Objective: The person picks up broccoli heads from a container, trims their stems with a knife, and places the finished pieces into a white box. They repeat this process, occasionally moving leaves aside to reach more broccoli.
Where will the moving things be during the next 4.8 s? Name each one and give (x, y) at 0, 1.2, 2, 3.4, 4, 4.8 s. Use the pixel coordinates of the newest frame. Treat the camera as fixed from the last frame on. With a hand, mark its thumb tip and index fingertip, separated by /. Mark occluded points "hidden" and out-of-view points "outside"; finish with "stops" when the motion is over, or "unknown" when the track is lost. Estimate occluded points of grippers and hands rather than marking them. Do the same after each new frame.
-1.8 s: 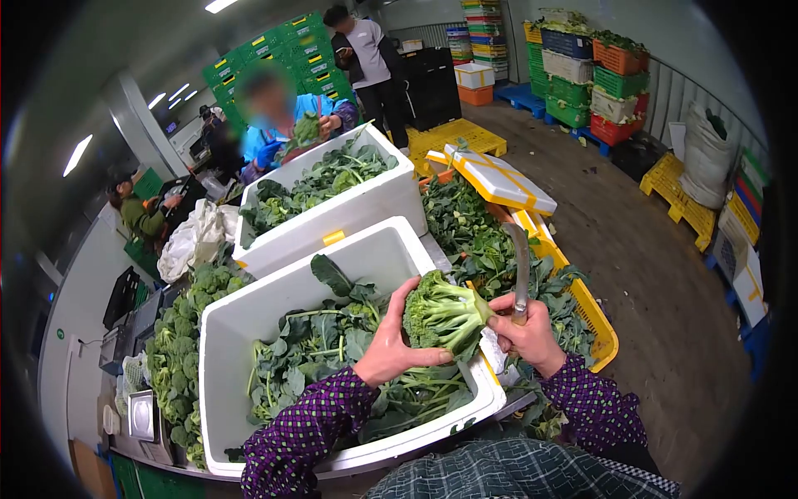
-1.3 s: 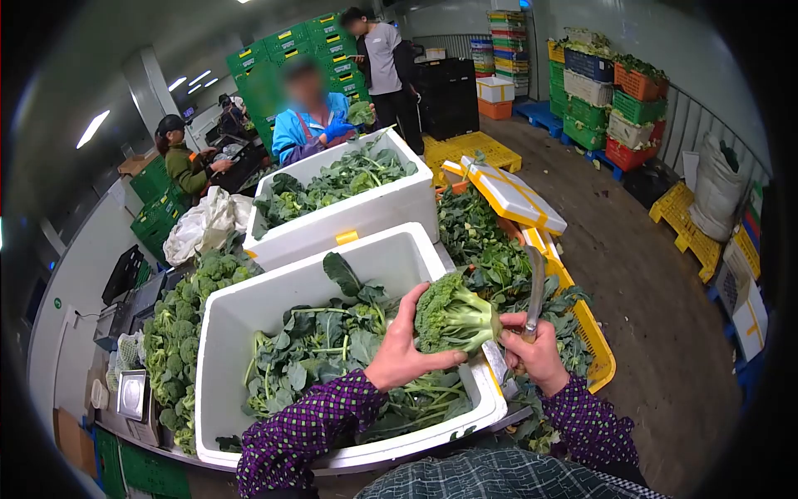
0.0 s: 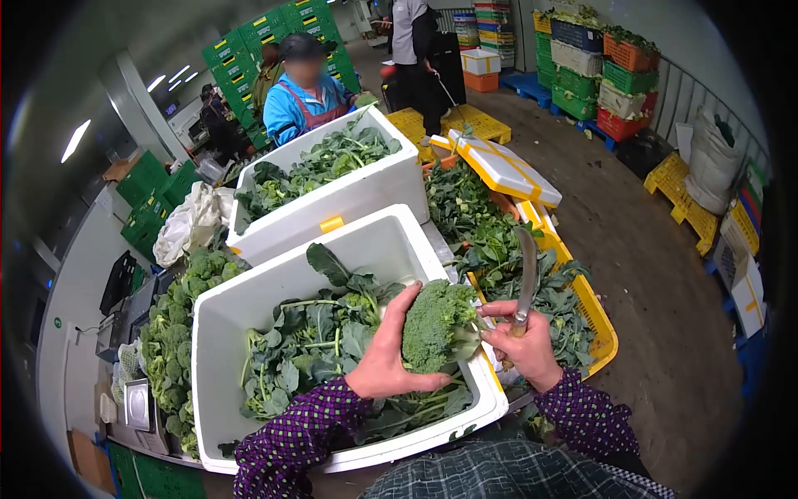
curved knife with wooden handle: (526, 284) (531, 294) (534, 271) (602, 282) (602, 286) (459, 264)
large broccoli head: (441, 327) (424, 316) (500, 321) (550, 306) (532, 326) (172, 348)
left hand: (445, 378)/(418, 286) (428, 344)/(395, 285) (467, 372)/(463, 314) (477, 364)/(475, 313) (515, 338)/(509, 295) (153, 346)/(162, 341)
right hand: (483, 335)/(483, 310) (505, 343)/(503, 312) (523, 314)/(497, 310) (588, 307)/(564, 294) (562, 316)/(558, 304) (440, 308)/(438, 292)

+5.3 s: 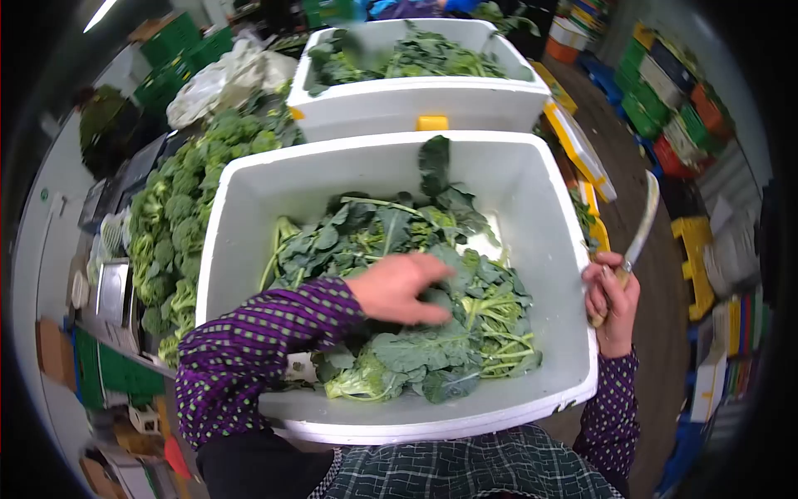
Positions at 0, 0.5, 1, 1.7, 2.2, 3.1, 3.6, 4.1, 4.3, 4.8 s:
curved knife with wooden handle: (636, 247) (628, 254) (630, 249) (631, 253) (629, 250) (683, 270) (707, 279) (687, 266) (691, 279) (676, 274)
leafy broccoli head: hidden hidden hidden hidden (469, 207) (645, 246) (667, 291) (660, 283) (664, 293) (657, 294)
left hand: (442, 314)/(452, 272) (443, 268)/(457, 236) (469, 296)/(451, 274) (463, 264)/(479, 246) (462, 223)/(455, 164) (647, 240)/(638, 231) (664, 272)/(654, 270) (651, 308)/(662, 244) (652, 319)/(681, 261) (642, 318)/(675, 263)
right hand: (606, 270)/(600, 256) (603, 272)/(598, 264) (604, 276)/(599, 268) (603, 276)/(597, 268) (606, 277)/(600, 269) (606, 331)/(611, 325) (688, 311)/(692, 284) (672, 286)/(674, 283) (676, 308)/(669, 283) (659, 315)/(656, 290)

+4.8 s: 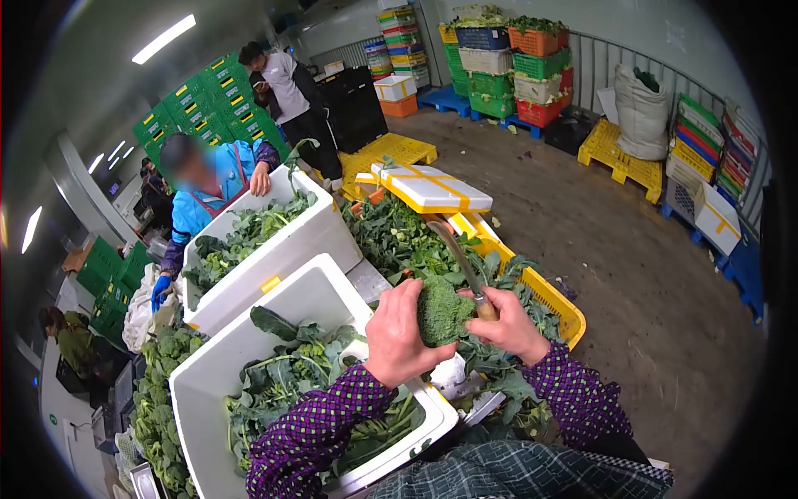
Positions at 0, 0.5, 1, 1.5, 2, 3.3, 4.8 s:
curved knife with wooden handle: (466, 271) (465, 276) (490, 276) (482, 264) (493, 278) (413, 316) (421, 325)
leafy broccoli head: (443, 312) (444, 312) (452, 305) (450, 311) (460, 326) hidden hidden
left hand: (446, 340)/(421, 281) (447, 342)/(423, 283) (459, 344)/(421, 283) (447, 350)/(414, 293) (451, 348)/(429, 311) (290, 390)/(284, 374) (387, 384)/(383, 377)
right hand: (466, 323)/(460, 300) (469, 323)/(458, 301) (483, 321)/(477, 298) (488, 328)/(470, 308) (493, 347)/(474, 294) (408, 359)/(403, 333) (401, 374)/(408, 360)

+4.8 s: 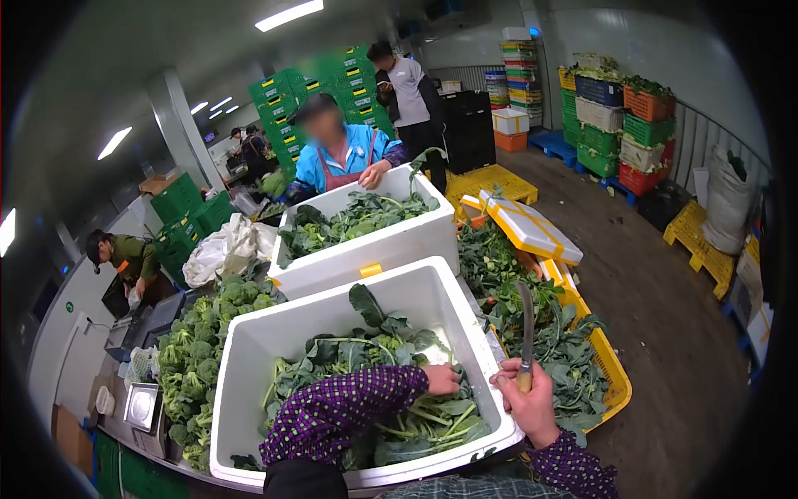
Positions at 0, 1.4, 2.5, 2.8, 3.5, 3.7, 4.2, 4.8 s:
curved knife with wooden handle: (527, 339) (535, 340) (616, 292) (621, 312) (623, 312) (624, 312) (626, 313) (610, 331)
leafy broccoli head: (430, 405) (391, 367) (589, 291) (595, 290) (598, 306) (589, 279) (601, 333) (592, 336)
left hand: (451, 395)/(449, 387) (376, 380)/(373, 353) (564, 296)/(565, 281) (571, 291)/(569, 278) (582, 317)/(575, 310) (575, 284)/(567, 278) (596, 353)/(579, 312) (589, 357)/(571, 326)
right hand: (497, 380)/(504, 369) (503, 380)/(508, 369) (617, 321)/(623, 305) (620, 324)/(627, 309) (605, 361)/(612, 352) (585, 407)/(589, 405) (607, 348)/(610, 329) (603, 353)/(600, 353)

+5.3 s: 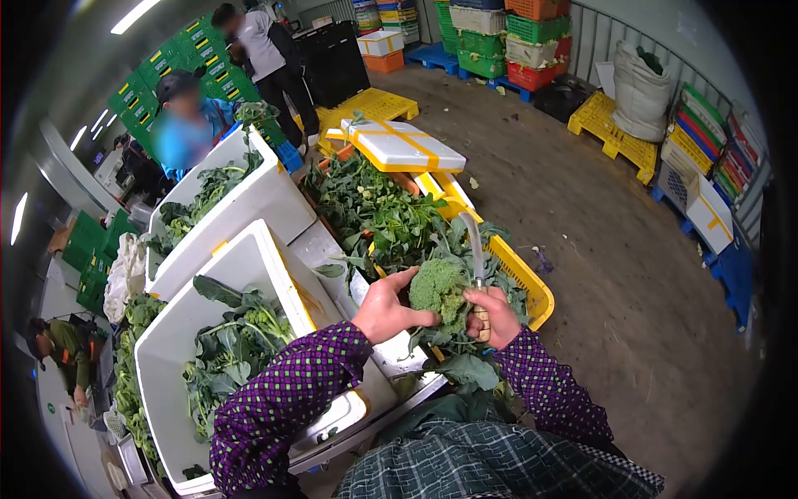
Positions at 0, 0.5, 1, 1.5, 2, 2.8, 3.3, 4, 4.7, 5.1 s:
curved knife with wooden handle: (479, 271) (479, 275) (472, 299) (474, 302) (474, 304) (478, 295) (471, 293) (462, 290) (482, 284) (490, 286)
leafy broccoli head: (440, 289) (447, 291) (424, 275) (428, 281) (421, 275) (428, 271) (436, 282) (421, 274) stops
left hand: (434, 318)/(418, 269) (437, 323)/(421, 253) (410, 272)/(408, 279) (422, 290)/(408, 290) (413, 295)/(402, 259) (420, 303)/(410, 244) (421, 305)/(411, 252) (406, 288)/(405, 260) (401, 283)/(394, 263) (405, 281)/(409, 265)
right hand: (467, 293)/(465, 297) (471, 285)/(460, 296) (485, 319)/(489, 299) (497, 321)/(502, 304) (495, 319)/(499, 303) (496, 313)/(500, 297) (490, 307)/(493, 297) (488, 310)/(488, 290) (483, 294)/(487, 279) (488, 296)/(492, 279)

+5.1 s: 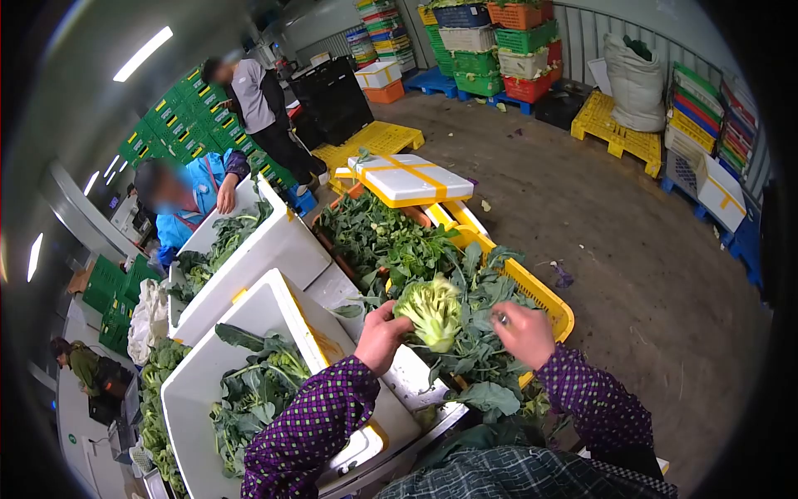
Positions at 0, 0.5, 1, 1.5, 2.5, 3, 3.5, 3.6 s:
curved knife with wooden handle: (499, 317) (469, 320) (468, 323) (484, 297) (526, 290) (536, 325) (508, 327) (506, 316)
leafy broccoli head: (430, 312) (431, 318) (436, 322) (429, 316) (486, 318) (508, 331) (466, 343) (466, 331)
left hand: (413, 321)/(418, 304) (414, 325)/(424, 306) (418, 325)/(426, 319) (413, 327)/(413, 292) (446, 353)/(433, 297) (445, 360)/(437, 321) (399, 387)/(389, 356) (396, 389)/(386, 358)
right hand: (497, 326)/(500, 309) (497, 335)/(494, 317) (500, 334)/(490, 313) (483, 318)/(484, 305) (488, 344)/(489, 329) (510, 357)/(517, 358) (489, 346)/(486, 344) (490, 341)/(488, 341)

